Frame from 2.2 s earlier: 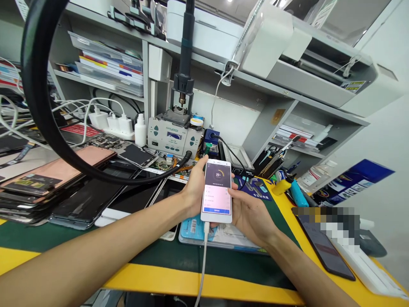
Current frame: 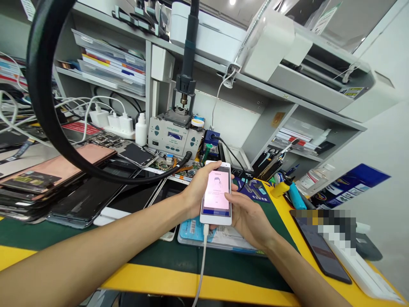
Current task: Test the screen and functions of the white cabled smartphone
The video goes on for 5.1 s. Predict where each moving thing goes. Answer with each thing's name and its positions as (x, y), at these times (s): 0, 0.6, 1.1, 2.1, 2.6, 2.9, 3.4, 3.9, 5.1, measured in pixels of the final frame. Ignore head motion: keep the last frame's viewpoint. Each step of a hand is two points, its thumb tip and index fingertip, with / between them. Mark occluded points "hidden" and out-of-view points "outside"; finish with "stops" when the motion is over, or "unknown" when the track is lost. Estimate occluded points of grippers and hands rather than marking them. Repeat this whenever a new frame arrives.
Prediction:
right hand: (225, 193)/(213, 194) (217, 201)/(210, 199) (223, 194)/(213, 195) (217, 203)/(209, 197) (215, 209)/(208, 198) stops

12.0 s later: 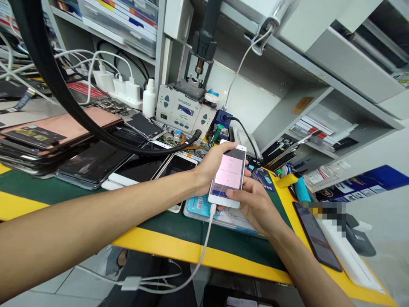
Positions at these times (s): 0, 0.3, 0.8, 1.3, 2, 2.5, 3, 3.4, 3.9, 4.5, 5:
right hand: (226, 191)/(218, 180) (226, 191)/(218, 181) (226, 192)/(219, 183) (227, 190)/(218, 182) (236, 173)/(222, 177) (240, 173)/(225, 178) (236, 193)/(223, 179) (241, 197)/(226, 179) (236, 175)/(222, 174) (233, 183)/(223, 178) (234, 175)/(221, 174)

